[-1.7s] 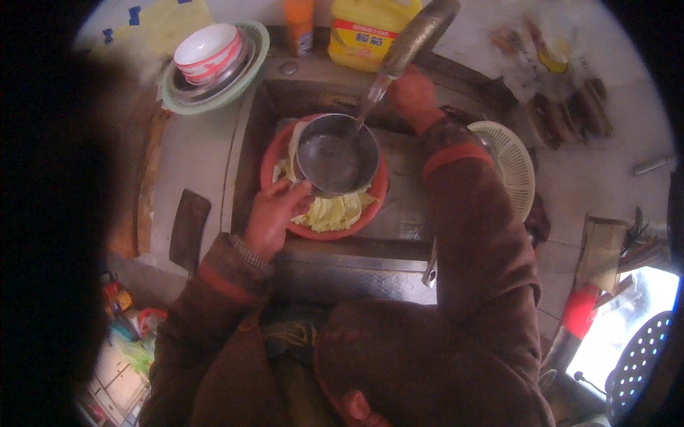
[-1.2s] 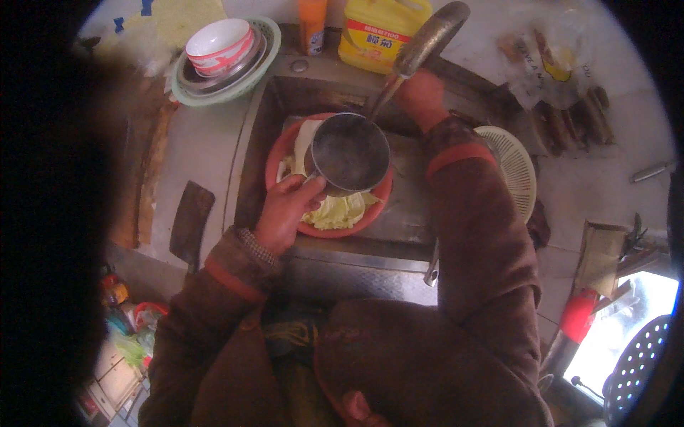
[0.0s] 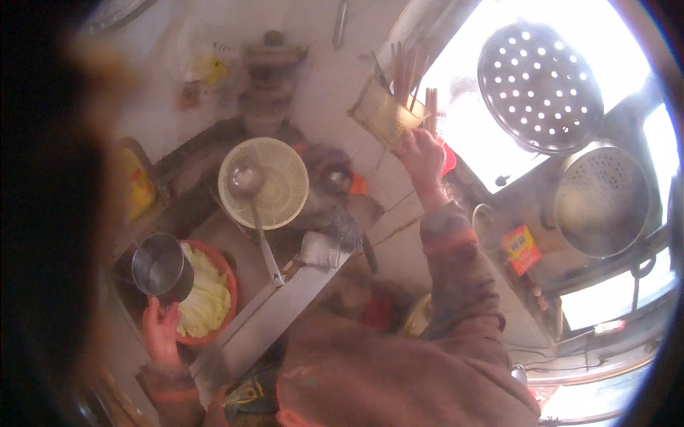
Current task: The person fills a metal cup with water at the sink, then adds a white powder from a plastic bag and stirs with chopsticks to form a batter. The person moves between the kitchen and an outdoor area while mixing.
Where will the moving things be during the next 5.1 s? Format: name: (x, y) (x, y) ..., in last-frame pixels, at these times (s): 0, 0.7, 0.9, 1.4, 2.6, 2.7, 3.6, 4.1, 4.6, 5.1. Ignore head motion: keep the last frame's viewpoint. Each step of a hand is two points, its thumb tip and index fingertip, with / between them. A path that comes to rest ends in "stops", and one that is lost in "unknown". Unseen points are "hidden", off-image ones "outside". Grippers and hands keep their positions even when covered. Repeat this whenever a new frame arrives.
metal cup: (162, 267) (165, 270) (169, 272) (165, 294) outside outside outside outside outside outside
pair of wooden chopsticks: (430, 110) (420, 70) (414, 82) (228, 224) hidden hidden hidden outside outside outside
single metal door with glass pane: hidden hidden hidden hidden hidden hidden (500, 426) (500, 426) (500, 426) (548, 421)
left hand: (151, 300)/(157, 305) (156, 306)/(156, 302) (166, 307)/(155, 292) (167, 336)/(174, 331) outside outside outside outside outside outside
right hand: (406, 133)/(408, 134) (408, 80)/(414, 85) (419, 69)/(422, 65) (226, 207)/(217, 183) unknown

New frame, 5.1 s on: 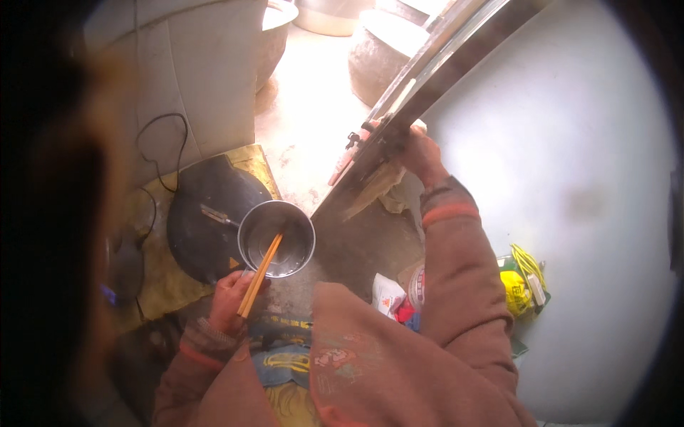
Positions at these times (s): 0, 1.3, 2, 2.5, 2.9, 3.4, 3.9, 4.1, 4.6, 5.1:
metal cup: (276, 239) (348, 116) (327, 21) (321, 4) outside outside outside outside outside (417, 3)
pair of wooden chopsticks: (260, 275) (340, 133) (321, 27) (317, 8) outside outside outside outside outside (413, 2)
single metal door with glass pane: (411, 101) (463, 139) (431, 42) hidden hidden hidden hidden hidden hidden hidden
left hand: (249, 273)/(261, 279) (335, 129)/(341, 135) (316, 25)/(321, 29) (314, 5)/(317, 10) outside outside outside outside outside outside/(411, 1)
right hand: (393, 145)/(395, 130) (458, 239)/(456, 241) (385, 144)/(385, 147) (370, 100)/(369, 103) (359, 44)/(358, 47) (339, 19)/(335, 21) (349, 7)/(348, 8) (361, 6)/(361, 8) (391, 8)/(391, 10) (424, 17)/(423, 18)

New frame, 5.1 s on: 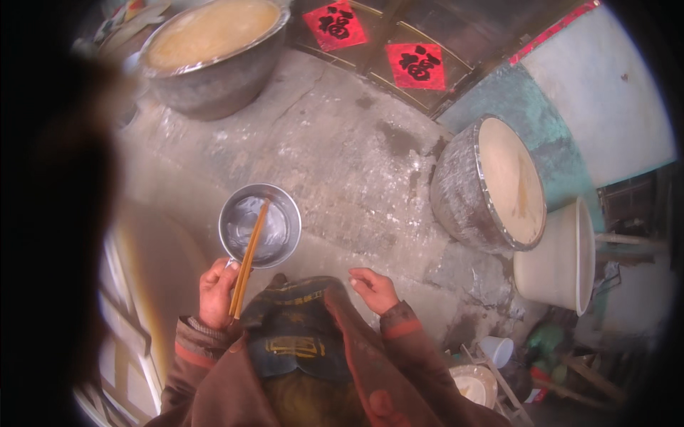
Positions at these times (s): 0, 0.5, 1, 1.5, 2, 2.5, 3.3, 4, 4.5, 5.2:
metal cup: (260, 225) (345, 79) (362, 37) (374, 4) (394, 11) (404, 15) (376, 3) outside outside outside
pair of wooden chopsticks: (249, 258) (339, 92) (360, 44) (372, 9) (393, 14) (402, 18) (374, 6) outside outside outside
bronze glazed door leaf with red sign: (344, 19) (344, 19) (344, 19) (344, 19) outside outside (293, 20) hidden hidden hidden
left hand: (231, 264)/(242, 268) (329, 93)/(333, 108) (355, 40)/(358, 52) (366, 3)/(368, 12) (389, 10)/(393, 17) (398, 15)/(402, 20) (369, 5)/(371, 8) outside outside outside
right hand: (353, 282)/(351, 272) (437, 167)/(434, 164) (420, 48)/(417, 43) outside outside outside outside outside outside outside

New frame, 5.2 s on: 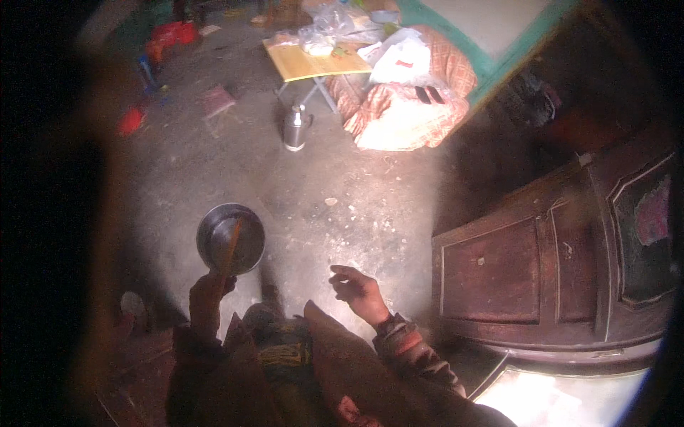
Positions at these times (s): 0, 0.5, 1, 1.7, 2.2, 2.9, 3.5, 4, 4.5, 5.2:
metal cup: (231, 239) (324, 110) (345, 73) (357, 41) (357, 47) (364, 44) (366, 45) (365, 48) (352, 64) (358, 58)
pair of wooden chopsticks: (226, 267) (314, 125) (334, 83) (349, 50) (346, 54) (353, 51) (356, 52) (356, 56) (349, 74) (353, 66)
white long-handled spoon: hidden hidden hidden hidden hidden hidden (407, 68) (408, 67) (410, 56) (413, 52)
left hand: (220, 277)/(227, 276) (313, 130)/(313, 133) (335, 82)/(334, 90) (352, 48)/(349, 54) (347, 55)/(346, 54) (354, 50)/(352, 51) (355, 49)/(352, 50) (358, 56)/(355, 58) (348, 72)/(348, 77) (354, 63)/(354, 73)
right hand: (336, 286)/(333, 270) (407, 196)/(407, 191) (403, 113)/(401, 112) (419, 57)/(417, 57) (396, 62)/(393, 63) (395, 74)/(397, 74) (405, 70)/(405, 70) (407, 68)/(405, 70) (414, 60)/(412, 62) (418, 57)/(416, 59)

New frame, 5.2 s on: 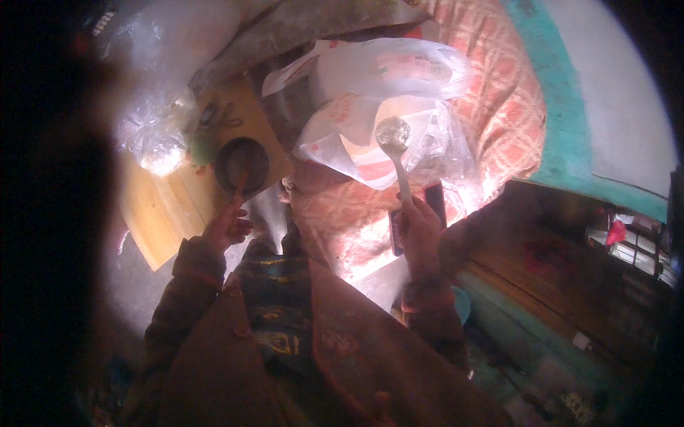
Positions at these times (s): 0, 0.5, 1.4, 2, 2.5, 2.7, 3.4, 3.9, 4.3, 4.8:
pair of wooden chopsticks: (238, 194) (228, 196) (210, 216) (208, 208) (226, 187) (229, 189) (232, 198) (239, 189) stops
white long-handled spoon: (398, 155) (386, 178) (261, 165) (269, 173) (419, 169) (390, 149) (386, 151) (382, 153) (388, 153) (391, 149)
left hand: (237, 197)/(245, 214) (233, 215)/(235, 228) (216, 255)/(221, 262) (214, 246)/(220, 254) (227, 226)/(233, 236) (229, 227)/(235, 238) (234, 238)/(238, 246) stops
right hand: (406, 202)/(398, 200) (409, 241)/(398, 233) (293, 216)/(288, 197) (300, 224)/(299, 205) (412, 233)/(416, 216) (394, 183)/(397, 178) (359, 165)/(357, 166) (400, 180)/(395, 175) (397, 188)/(395, 182) (403, 183)/(401, 175)

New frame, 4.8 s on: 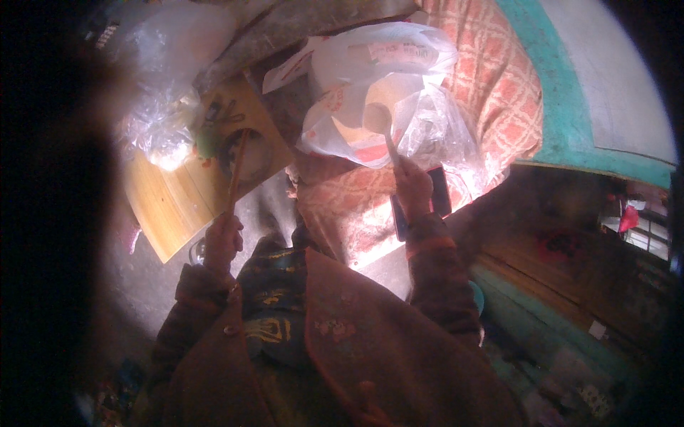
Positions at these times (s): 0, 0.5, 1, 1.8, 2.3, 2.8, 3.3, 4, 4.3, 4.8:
metal cup: (246, 156) (246, 156) (246, 156) (246, 156) (246, 156) (246, 155) (239, 165) (165, 244) (147, 308) (184, 400)
pair of wooden chopsticks: (236, 176) (235, 179) (203, 190) (227, 192) (243, 188) (244, 173) (240, 174) (136, 258) (134, 325) (159, 417)
white long-handled spoon: (385, 131) (401, 137) (271, 160) (370, 133) hidden hidden hidden hidden hidden hidden
left hand: (236, 219)/(239, 227) (236, 218)/(238, 226) (207, 225)/(216, 234) (228, 221)/(235, 232) (219, 206)/(242, 215) (244, 188)/(250, 187) (237, 195)/(245, 199) (185, 279)/(196, 270) (176, 330)/(185, 319) (211, 404)/(218, 396)
right hand: (399, 164)/(398, 157) (421, 182)/(418, 172) (315, 225)/(311, 205) (364, 226)/(371, 205) (392, 173)/(389, 166) (243, 196)/(235, 184) (242, 181)/(236, 173) (137, 270)/(136, 264) (140, 331)/(140, 329) (175, 422)/(171, 418)

